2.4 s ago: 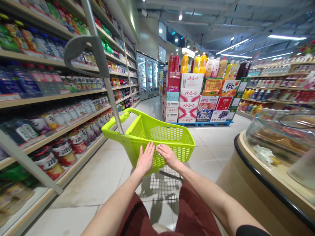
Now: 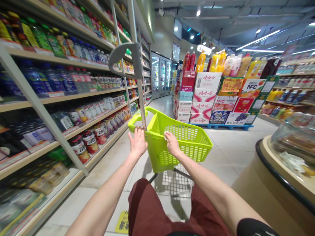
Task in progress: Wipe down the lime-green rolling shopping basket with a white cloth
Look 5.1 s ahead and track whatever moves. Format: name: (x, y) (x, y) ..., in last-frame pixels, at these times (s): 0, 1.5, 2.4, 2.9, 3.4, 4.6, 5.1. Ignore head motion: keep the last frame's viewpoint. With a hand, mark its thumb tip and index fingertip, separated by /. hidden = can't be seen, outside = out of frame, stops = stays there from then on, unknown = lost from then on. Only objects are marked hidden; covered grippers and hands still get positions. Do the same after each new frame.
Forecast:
lime-green shopping cart: (170, 141) (172, 142) (168, 140) (168, 135) (172, 133) (181, 142) (181, 145)
white cloth: (166, 136) (145, 138) (160, 135) (174, 137) (176, 131) (201, 132) (191, 130)
left hand: (144, 141)/(143, 128) (136, 138)/(138, 125) (140, 132)/(139, 128) unknown
right hand: (169, 140)/(164, 134) (149, 146)/(144, 144) (163, 144)/(160, 138) (174, 142)/(171, 137) (177, 136)/(172, 130) (204, 141)/(197, 132) (194, 142)/(187, 132)

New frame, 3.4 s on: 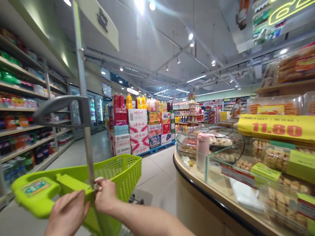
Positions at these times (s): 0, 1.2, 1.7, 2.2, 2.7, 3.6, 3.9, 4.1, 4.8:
lime-green shopping cart: (91, 190) (103, 197) (103, 201) (101, 204) (102, 203) stops
white cloth: (98, 184) (124, 172) (112, 175) (96, 182) (103, 181) (76, 192) (86, 185) (42, 203) (61, 197)
right hand: (99, 192)/(91, 186) (129, 180)/(120, 174) (117, 189)/(108, 181) (98, 190)/(98, 168) (123, 191)/(119, 170) (128, 189)/(122, 173) (131, 188)/(125, 173) (133, 188)/(126, 173) (137, 183)/(132, 170)

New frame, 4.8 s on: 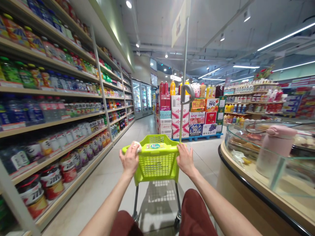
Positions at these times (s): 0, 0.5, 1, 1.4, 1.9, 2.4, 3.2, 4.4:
white cloth: (137, 147) (142, 145) (150, 145) (167, 146) (170, 145) (154, 145) (152, 147) (156, 150)
left hand: (136, 152)/(139, 145) (144, 151)/(148, 144) (151, 151)/(155, 145) (165, 153)/(171, 147) (170, 154)/(175, 148) (152, 153)/(157, 147) (150, 155)/(155, 148) (146, 158)/(146, 147)
right hand: (181, 157)/(177, 145) (179, 157)/(175, 146) (179, 157)/(175, 146) (177, 157)/(173, 146) (178, 155)/(173, 144) (177, 156)/(172, 145) (170, 158)/(164, 147) (160, 152)/(156, 146)

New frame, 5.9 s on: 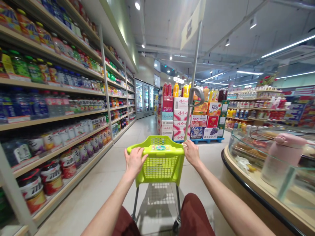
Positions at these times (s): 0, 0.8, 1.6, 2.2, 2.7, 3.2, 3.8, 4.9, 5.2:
white cloth: (185, 146) (164, 148) (170, 145) (163, 146) (164, 146) (147, 148) (141, 146) (143, 144) (159, 147)
left hand: (146, 155)/(145, 150) (150, 157)/(151, 149) (151, 156)/(153, 149) (166, 150)/(168, 142) (163, 151)/(164, 144) (146, 153)/(148, 146) (140, 151)/(141, 145) (143, 146)/(145, 145) (157, 150)/(159, 146)
right hand: (186, 146)/(183, 144) (166, 151)/(162, 147) (170, 144)/(168, 143) (161, 142)/(163, 135) (171, 151)/(170, 146) (173, 155)/(171, 146) (175, 157)/(172, 146) (176, 158)/(173, 147) (177, 158)/(173, 147)

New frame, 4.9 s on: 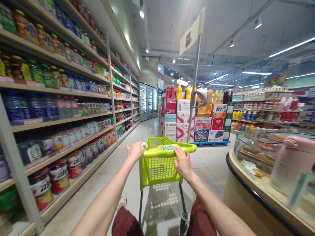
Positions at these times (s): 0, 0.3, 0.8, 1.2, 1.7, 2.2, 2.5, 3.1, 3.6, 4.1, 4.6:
white cloth: (144, 146) (160, 149) (145, 148) (147, 151) (157, 149) (173, 150) (158, 147) (167, 146) (166, 147) (166, 148) (187, 144)
left hand: (144, 147)/(146, 146) (157, 152)/(160, 147) (144, 152)/(147, 147) (146, 158)/(149, 150) (159, 151)/(159, 148) (172, 155)/(175, 149) (160, 150)/(161, 145) (170, 152)/(162, 137) (159, 155)/(160, 150) (156, 156)/(157, 150) (148, 156)/(148, 152)
right hand: (177, 160)/(174, 148) (178, 160)/(174, 148) (179, 160)/(175, 149) (180, 161)/(175, 149) (179, 161)/(175, 149) (180, 160)/(176, 149) (182, 159)/(177, 149) (167, 149)/(168, 138) (170, 154)/(164, 147) (171, 156)/(163, 148) (189, 148)/(183, 142)

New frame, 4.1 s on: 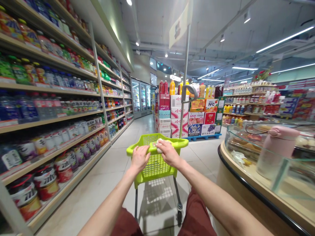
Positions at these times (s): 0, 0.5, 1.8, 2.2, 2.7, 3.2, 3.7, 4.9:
lime-green shopping cart: (157, 157) (157, 157) (156, 159) (150, 158) (148, 161) (145, 163) (146, 164) (147, 162)
white cloth: (160, 144) (181, 139) (169, 141) (162, 142) (173, 140) (172, 142) (168, 146) (171, 143)
left hand: (150, 153)/(151, 147) (142, 154)/(141, 150) (154, 154)/(150, 151) (154, 155)/(151, 148) (164, 157)/(159, 147) (160, 163)/(158, 151) (160, 166)/(160, 154) (150, 170)/(149, 158)
right hand: (165, 152)/(157, 145) (183, 143)/(177, 138) (174, 146)/(166, 141) (166, 149)/(159, 144) (176, 145)/(170, 143) (173, 150)/(167, 145) (169, 152)/(164, 148) (171, 151)/(167, 149)

